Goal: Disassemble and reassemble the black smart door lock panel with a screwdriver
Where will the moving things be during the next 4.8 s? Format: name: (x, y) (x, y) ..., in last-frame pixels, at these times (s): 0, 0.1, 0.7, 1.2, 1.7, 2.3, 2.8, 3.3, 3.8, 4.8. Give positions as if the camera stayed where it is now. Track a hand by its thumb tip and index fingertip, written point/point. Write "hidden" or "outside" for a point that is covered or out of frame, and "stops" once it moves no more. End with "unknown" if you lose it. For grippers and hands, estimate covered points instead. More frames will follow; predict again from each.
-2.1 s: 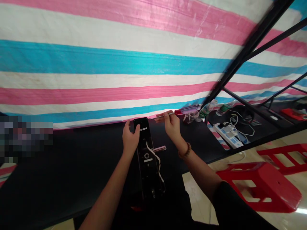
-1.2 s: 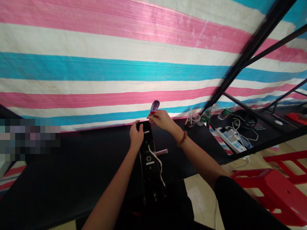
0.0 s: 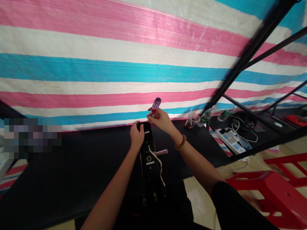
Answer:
purple and red handled screwdriver: (154, 110) (153, 111) (155, 111) (182, 130) (180, 149) (175, 154) (176, 152) (163, 158) (142, 158) (151, 161)
left hand: (142, 125)/(140, 122) (142, 125)/(140, 122) (141, 125)/(140, 121) (116, 156)/(117, 154) (126, 164)/(126, 165) (138, 170)/(136, 170) (141, 164)/(141, 161) (145, 159)/(142, 154) (143, 161)/(141, 156) (143, 163)/(142, 156)
right hand: (147, 117)/(148, 112) (148, 116)/(147, 115) (147, 115)/(149, 116) (172, 128)/(170, 128) (171, 149)/(168, 149) (167, 157)/(163, 158) (166, 154)/(162, 157) (154, 158)/(151, 158) (144, 157)/(136, 161) (147, 164)/(140, 161)

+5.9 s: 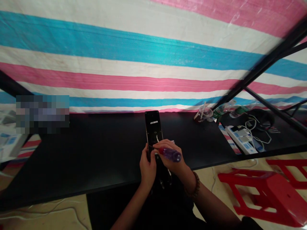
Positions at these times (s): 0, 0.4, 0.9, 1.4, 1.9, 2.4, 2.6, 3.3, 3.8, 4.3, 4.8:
purple and red handled screwdriver: (163, 151) (164, 154) (167, 153) (167, 150) (167, 153) (168, 152) (164, 148) (161, 143) (179, 133) (176, 137) (176, 138)
left hand: (153, 152)/(148, 144) (152, 151)/(149, 144) (153, 151)/(148, 144) (153, 151)/(148, 144) (153, 151)/(148, 144) (152, 151)/(148, 144) (153, 151)/(148, 144) (153, 151)/(149, 144) (152, 151)/(147, 144) (155, 162)/(149, 152) (149, 152)/(148, 147)
right hand: (157, 151)/(153, 150) (155, 155)/(150, 149) (156, 151)/(152, 147) (157, 150)/(153, 149) (158, 150)/(154, 147) (157, 152)/(154, 150) (157, 150)/(152, 148) (151, 146)/(151, 147) (170, 138)/(167, 139) (179, 141)/(179, 143) (163, 143)/(161, 138)

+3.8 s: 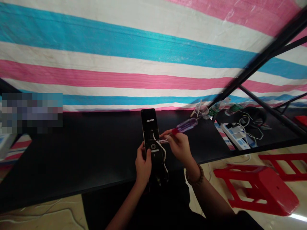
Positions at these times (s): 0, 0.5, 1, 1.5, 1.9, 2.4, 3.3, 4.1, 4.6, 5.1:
left hand: (149, 149)/(144, 143) (151, 159)/(145, 150) (145, 150)/(144, 145) (146, 145)/(146, 141) stops
right hand: (166, 135)/(163, 136) (175, 138)/(175, 140) (160, 141)/(157, 136) (158, 147)/(158, 139) (160, 145)/(158, 139) (161, 145)/(160, 145) (160, 147)/(160, 149) stops

